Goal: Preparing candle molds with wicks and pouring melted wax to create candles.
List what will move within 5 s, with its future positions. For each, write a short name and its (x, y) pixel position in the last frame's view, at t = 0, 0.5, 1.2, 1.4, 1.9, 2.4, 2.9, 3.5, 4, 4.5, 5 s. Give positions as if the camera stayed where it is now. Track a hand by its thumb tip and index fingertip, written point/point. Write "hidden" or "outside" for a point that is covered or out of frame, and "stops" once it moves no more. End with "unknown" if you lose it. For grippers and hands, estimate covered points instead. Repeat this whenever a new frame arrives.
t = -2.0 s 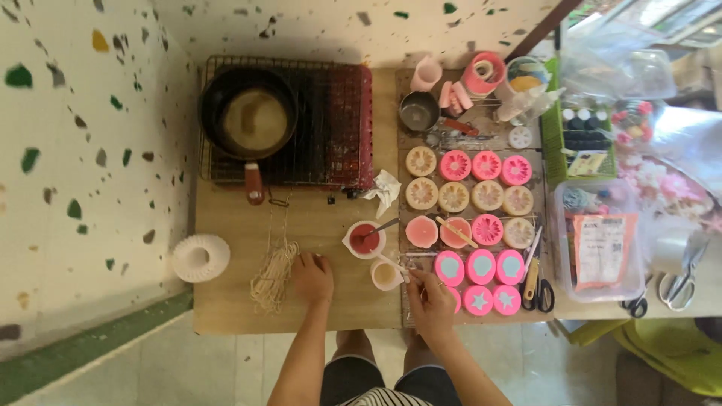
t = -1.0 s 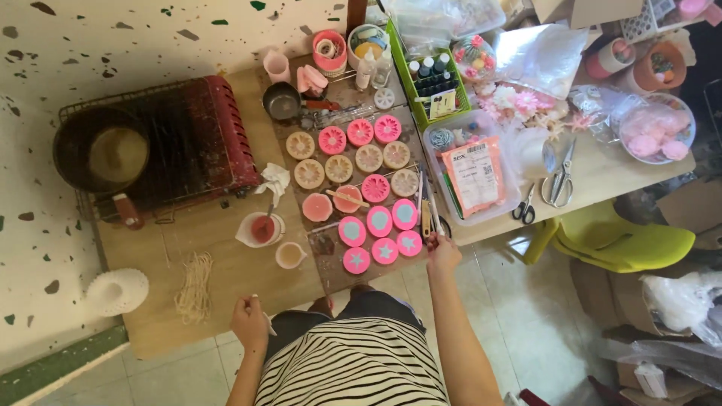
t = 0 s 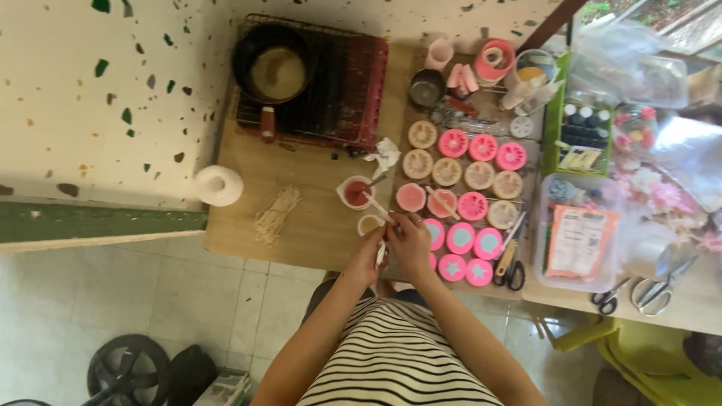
clear plastic pipette: (379, 209) (363, 213) (367, 204) (366, 203) (368, 206) (362, 206) (363, 212) (364, 215) (362, 213) (364, 215) (364, 220)
small white tissue: (381, 253) (358, 236) (369, 221) (363, 217) (363, 217) (358, 215) (363, 211) (363, 212) (364, 208) stops
left hand: (381, 226)/(388, 230) (368, 220)/(373, 225) (366, 231)/(370, 234) (367, 231)/(370, 235) (365, 229)/(371, 235) (362, 228)/(367, 238) (365, 224)/(366, 237) (369, 223)/(370, 237) (365, 223)/(363, 241) (369, 228)/(364, 240) (357, 217)/(372, 230)
right hand: (391, 225)/(392, 212) (353, 246)/(360, 238) (377, 221)/(374, 225) (370, 223)/(369, 225) (367, 222)/(365, 226) (361, 217)/(359, 221) (367, 207)/(366, 212) (366, 207)/(364, 212) (368, 201)/(363, 205) (367, 197)/(363, 204) (369, 195)/(366, 203)

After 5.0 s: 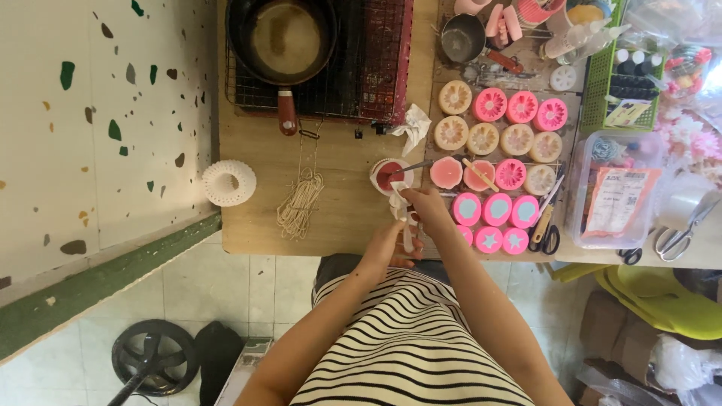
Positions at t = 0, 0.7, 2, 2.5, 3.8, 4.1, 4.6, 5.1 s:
clear plastic pipette: (406, 226) (404, 227) (403, 221) (399, 210) (411, 209) (416, 212) (520, 236) (583, 230)
small white tissue: (398, 201) (398, 209) (396, 195) (422, 213) (437, 245) (431, 246) (422, 248) (413, 249)
left hand: (398, 223)/(416, 236) (405, 228)/(413, 239) (406, 231)/(415, 242) (403, 224)/(411, 232) (417, 224)/(418, 223) (413, 214)/(414, 214) (436, 225)/(433, 212) (410, 230)/(415, 242)
right hand: (403, 191)/(399, 199) (400, 209)/(395, 217) (400, 189)/(398, 198) (427, 215)/(424, 215) (427, 238)/(427, 233) (433, 244)/(422, 245) (510, 248)/(503, 243) (563, 247)/(575, 248)

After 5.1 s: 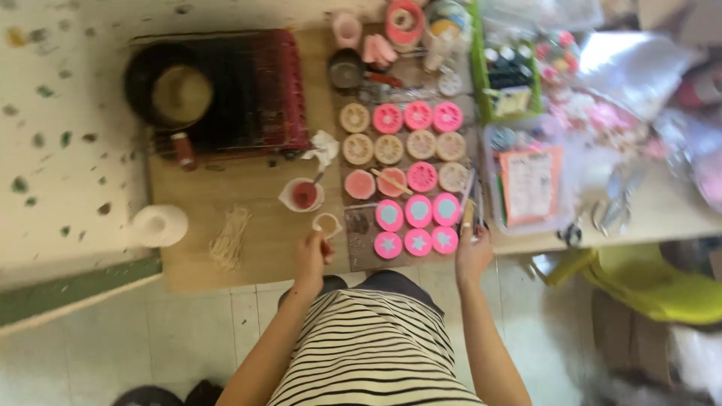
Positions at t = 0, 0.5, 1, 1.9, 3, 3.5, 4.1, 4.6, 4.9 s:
black saucepan with brown handle: (169, 87) (169, 87) (160, 87) (285, 68) (327, 148) (326, 151) (322, 152) stops
small white tissue: (326, 249) (284, 265) (260, 292) hidden (277, 225) (280, 227) (276, 229) (265, 258) (263, 274)
metal stirring spoon: (315, 180) (315, 180) (315, 180) (323, 184) (278, 185) (280, 187) (278, 191) stops
left hand: (319, 231)/(329, 242) (264, 254)/(275, 259) (267, 260)/(263, 264) (320, 187)/(323, 182) (273, 181)/(269, 189) (275, 186)/(272, 190) (270, 184)/(268, 195) (252, 215)/(251, 216) (246, 232)/(248, 232)
right hand: (468, 225)/(483, 225) (262, 229)/(257, 212) (181, 154)/(191, 158) (323, 153)/(328, 157) (360, 206)/(364, 207) stops

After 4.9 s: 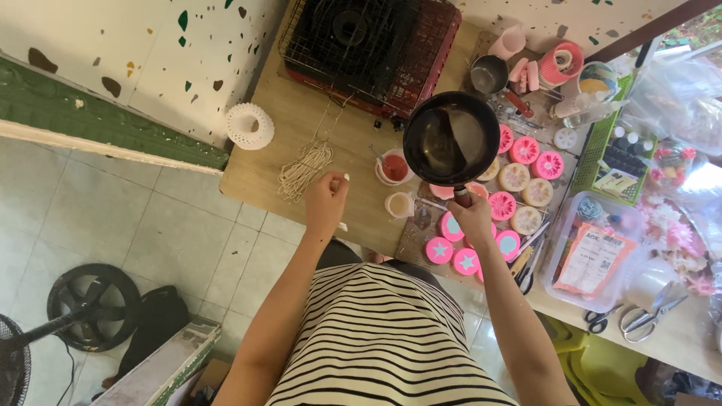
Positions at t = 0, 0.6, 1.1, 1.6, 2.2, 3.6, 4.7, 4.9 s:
black saucepan with brown handle: (451, 139) (433, 75) (353, 6) (346, 2) stops
small white tissue: (342, 227) (312, 242) (288, 236) (297, 222) (317, 219) (324, 245) hidden hidden
metal stirring spoon: (378, 156) (378, 156) (378, 156) (378, 156) (393, 158) (410, 171) stops
clear plastic bottle: (587, 116) (587, 116) (587, 116) (587, 116) (587, 116) (576, 116) (462, 246) (465, 246)
small clear bottle cap: hidden hidden hidden hidden hidden (598, 114) (498, 254) (496, 254)
left hand: (347, 180)/(346, 181) (310, 204)/(323, 210) (298, 201)/(308, 209) (310, 192)/(319, 203) (335, 188)/(342, 193) (328, 205)/(333, 207) (443, 269)/(450, 229) (447, 265)/(455, 226)
right hand: (451, 203)/(456, 208) (439, 147)/(443, 149) (353, 87)/(359, 92) (386, 106)/(385, 100) (396, 164)/(395, 160) (587, 117)/(600, 107) (496, 267)/(506, 245) (502, 260)/(508, 246)

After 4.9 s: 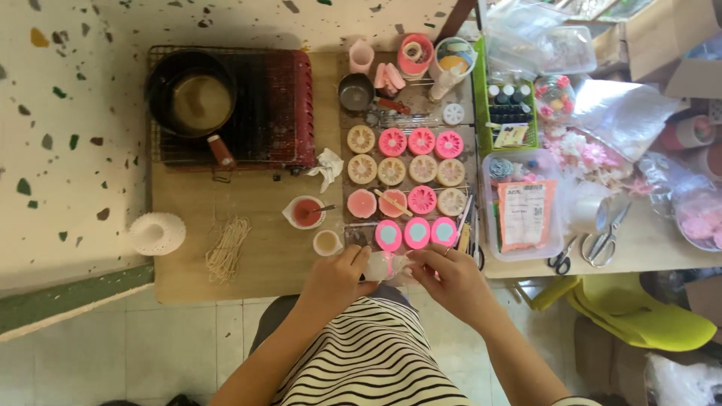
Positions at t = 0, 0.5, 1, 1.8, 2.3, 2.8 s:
clear plastic pipette: (475, 226) (475, 226) (483, 205) (411, 174) (325, 214) (322, 223)
clear plastic bottle: (381, 266) (383, 233) (345, 209) (257, 251) (282, 244) (274, 239)
small clear bottle cap: (408, 263) (478, 181) hidden hidden hidden hidden
left hand: (376, 289)/(367, 251) (375, 267)/(374, 229) (345, 240)/(321, 212) (275, 260)/(246, 254) (300, 252)/(282, 230) (293, 248)/(280, 224)
right hand: (410, 270)/(410, 255) (477, 200)/(479, 192) (479, 215)/(484, 214) (437, 168)/(437, 161) (345, 217)/(344, 213) (357, 218)/(354, 213)

